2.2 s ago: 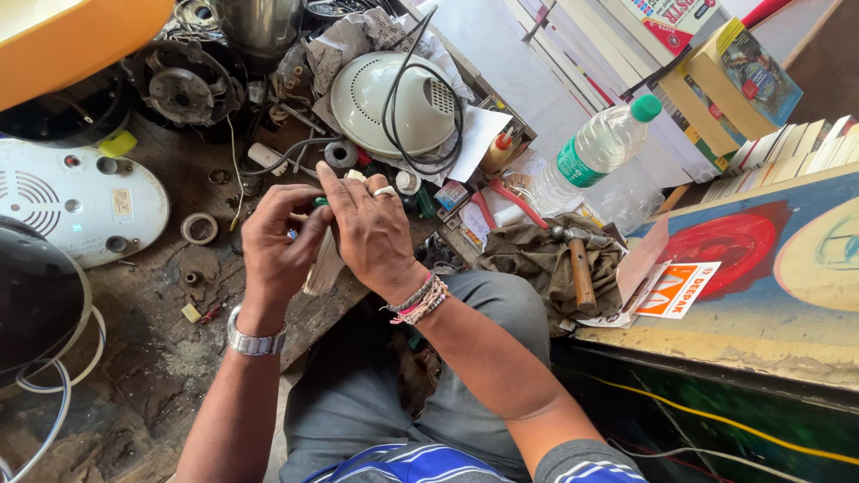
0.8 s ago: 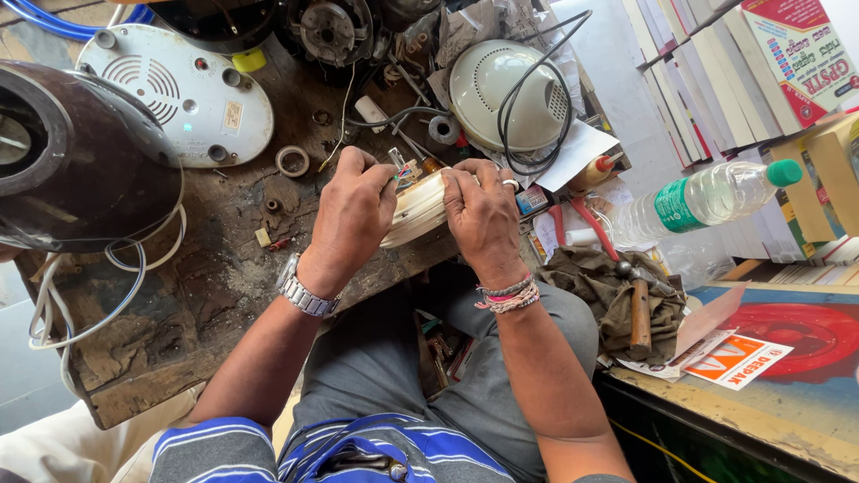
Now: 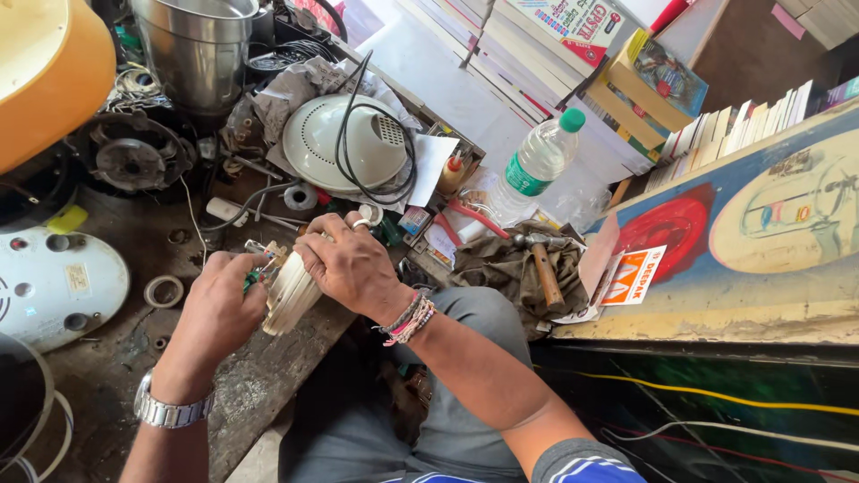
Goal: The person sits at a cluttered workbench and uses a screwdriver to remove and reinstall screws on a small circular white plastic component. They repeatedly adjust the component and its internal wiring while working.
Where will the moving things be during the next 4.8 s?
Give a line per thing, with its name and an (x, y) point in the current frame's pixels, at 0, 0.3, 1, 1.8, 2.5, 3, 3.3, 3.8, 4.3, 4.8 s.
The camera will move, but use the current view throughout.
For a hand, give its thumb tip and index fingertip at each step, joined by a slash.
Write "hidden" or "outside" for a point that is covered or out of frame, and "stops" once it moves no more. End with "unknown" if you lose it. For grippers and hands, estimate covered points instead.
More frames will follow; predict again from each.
cream round fan motor housing with wires: (298, 282) (301, 285) (300, 289) (302, 273) (301, 265) (299, 263) (301, 264) (299, 266) stops
yellow screwdriver: hidden hidden hidden hidden hidden hidden hidden (307, 211) (277, 228) (271, 230)
left hand: (260, 282)/(265, 255) (275, 273)/(265, 249) (267, 275)/(268, 242) (271, 273)/(269, 240) (264, 275)/(262, 244) (264, 274)/(262, 241) (265, 275)/(261, 245) (266, 272)/(263, 238) stops
right hand: (299, 250)/(303, 242) (297, 255)/(303, 246) (291, 263)/(299, 254) (288, 257)/(291, 218) outside outside outside (307, 203)/(301, 188) (273, 232)/(258, 190) (265, 233)/(248, 194)

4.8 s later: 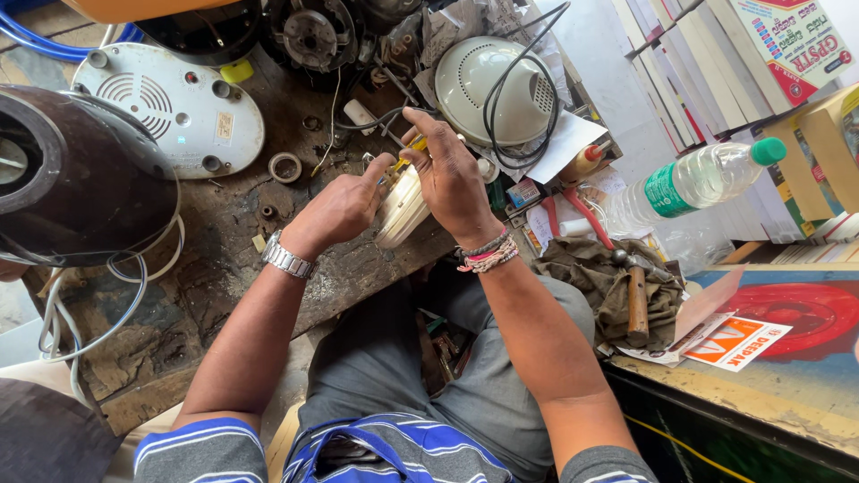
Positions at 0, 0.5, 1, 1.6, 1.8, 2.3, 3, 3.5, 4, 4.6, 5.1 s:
cream round fan motor housing with wires: (405, 201) (406, 204) (407, 203) (410, 204) (399, 206) (407, 221) (413, 199) (412, 204) (411, 210) (406, 220) (398, 222)
yellow screwdriver: (411, 152) (411, 151) (409, 151) (404, 165) (408, 163) (418, 159) (434, 152) (425, 159) (418, 165) hidden hidden
left hand: (382, 195)/(386, 153) (383, 195)/(385, 154) (382, 194)/(385, 155) (382, 197)/(392, 152) (374, 194)/(384, 158) (381, 203)/(382, 185) (384, 193)/(388, 162) (386, 194)/(388, 159) (385, 199)/(389, 160) (383, 205)/(384, 181) (377, 200)/(378, 166)
right hand: (402, 153)/(408, 109) (397, 157)/(412, 112) (399, 152)/(399, 111) (402, 152)/(420, 143) (410, 170)/(406, 159) (396, 164)/(395, 146) (431, 152)/(438, 125) (414, 156)/(425, 136) (404, 162)/(422, 152) (401, 175)/(400, 172) (398, 179)/(402, 178)

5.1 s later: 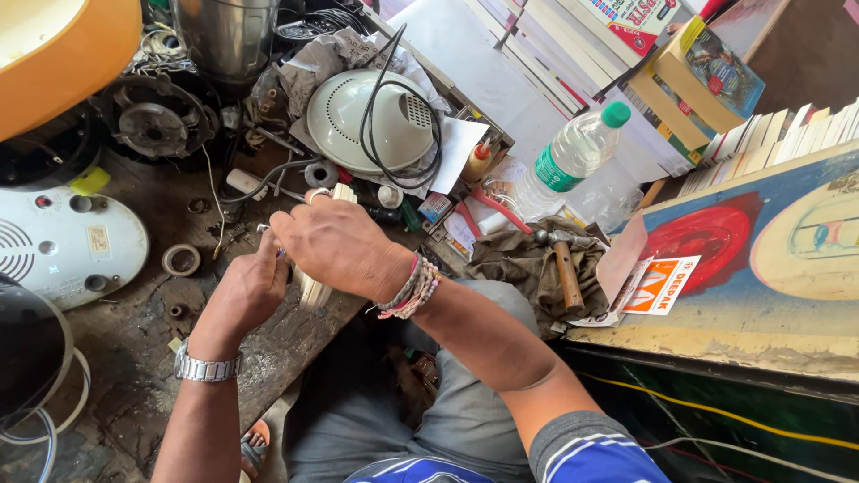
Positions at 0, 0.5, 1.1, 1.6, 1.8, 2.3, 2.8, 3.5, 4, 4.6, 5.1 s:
right hand: (291, 239)/(295, 237) (291, 234)/(293, 226) (290, 238)/(290, 224) (287, 242)/(285, 235) (297, 232)/(304, 212) (291, 237)/(311, 217) (284, 231)/(308, 218) (283, 235)/(278, 219) (271, 235)/(261, 190) (268, 235)/(245, 196) (273, 230)/(254, 193)

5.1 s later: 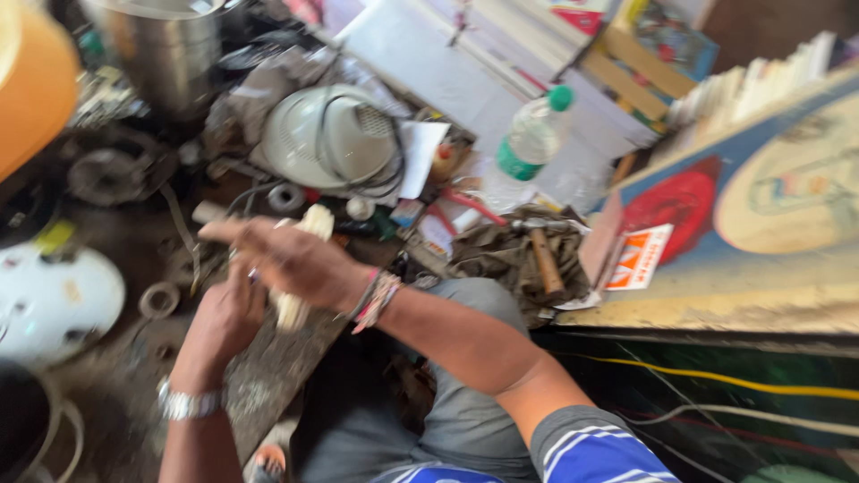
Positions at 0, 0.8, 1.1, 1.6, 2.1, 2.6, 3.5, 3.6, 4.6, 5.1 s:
cream round fan motor housing with wires: (295, 295) (299, 278) (298, 276) (296, 278) (287, 291) (290, 299) (292, 316) (293, 315) (298, 315) (295, 308)
left hand: (265, 286)/(256, 256) (271, 274)/(258, 241) (270, 276)/(257, 241) (270, 278)/(255, 239) (262, 277)/(257, 245) (261, 286)/(246, 256) (261, 288)/(247, 259) (262, 285)/(247, 257) (266, 285)/(258, 265) (267, 285)/(254, 256)
right hand: (239, 258)/(212, 224) (261, 238)/(265, 211) (260, 241)/(262, 218) (266, 246)/(257, 229) (251, 246)/(269, 240) (252, 261)/(251, 252) (258, 272)/(262, 260) (261, 268)/(267, 260) (259, 266)/(266, 256) (265, 261)/(269, 244)

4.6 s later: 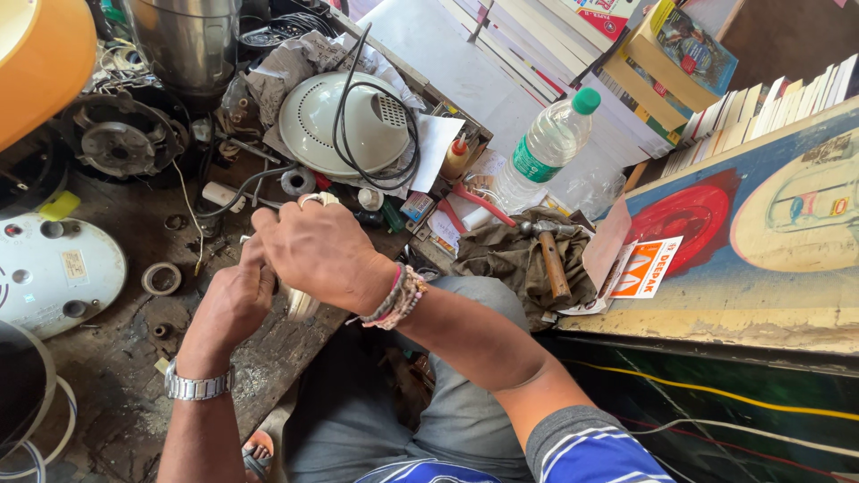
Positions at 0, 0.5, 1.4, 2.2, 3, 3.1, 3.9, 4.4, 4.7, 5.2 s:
cream round fan motor housing with wires: (303, 299) (301, 292) (320, 248) (295, 255) (302, 258) (302, 257) (314, 254) (316, 254) (312, 257) (315, 261)
yellow screwdriver: hidden hidden (328, 182) hidden hidden hidden hidden hidden hidden (468, 97)
left hand: (273, 267)/(267, 246) (274, 267)/(263, 237) (282, 264)/(274, 235) (257, 266)/(253, 236) (213, 248)/(202, 245) (225, 238)/(216, 235) (268, 230)/(277, 239) (268, 231)/(276, 240) (261, 236)/(271, 242) (261, 237)/(269, 238)
right hand: (270, 247)/(278, 237) (276, 242)/(282, 225) (324, 183)/(309, 139) (302, 277)/(269, 230) (327, 297)/(293, 256) (326, 299)/(294, 254) (341, 296)/(311, 240) (337, 301)/(313, 221) (333, 304)/(311, 226) (437, 111)/(453, 60)

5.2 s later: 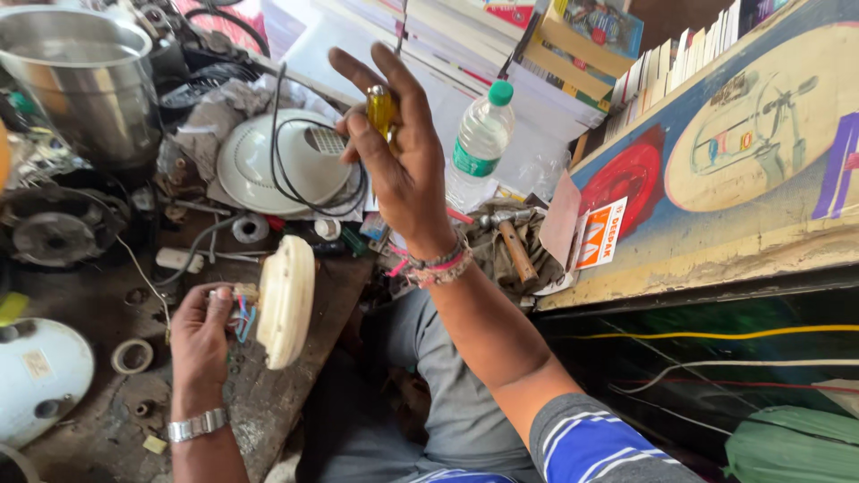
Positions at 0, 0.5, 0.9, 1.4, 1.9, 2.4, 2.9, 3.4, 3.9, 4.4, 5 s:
cream round fan motor housing with wires: (285, 301) (260, 298) (267, 298) (256, 306) (270, 315) (281, 300) (276, 305) (278, 304) (278, 306) (270, 314) (269, 326)
yellow screwdriver: (380, 111) (253, 269) (272, 268) (257, 280) (274, 287) (257, 249) (250, 259) (257, 260) (258, 264) (246, 277) (243, 285)
left hand: (223, 290)/(233, 288) (201, 302)/(214, 300) (211, 295)/(220, 291) (195, 296)/(209, 291) (217, 281)/(231, 290) (223, 275)/(232, 270) (225, 268)/(238, 270) (225, 269)/(238, 270) (226, 268)/(237, 270) (213, 276)/(223, 272) (214, 280)/(226, 275)
right hand: (352, 130)/(358, 80) (255, 323)/(228, 256) (277, 319)/(247, 260) (263, 333)/(247, 267) (286, 341)/(273, 264) (253, 248)/(242, 231) (241, 269)/(235, 238) (245, 273)/(252, 249) (248, 277)/(252, 256) (250, 289)/(230, 258) (224, 303)/(261, 278)

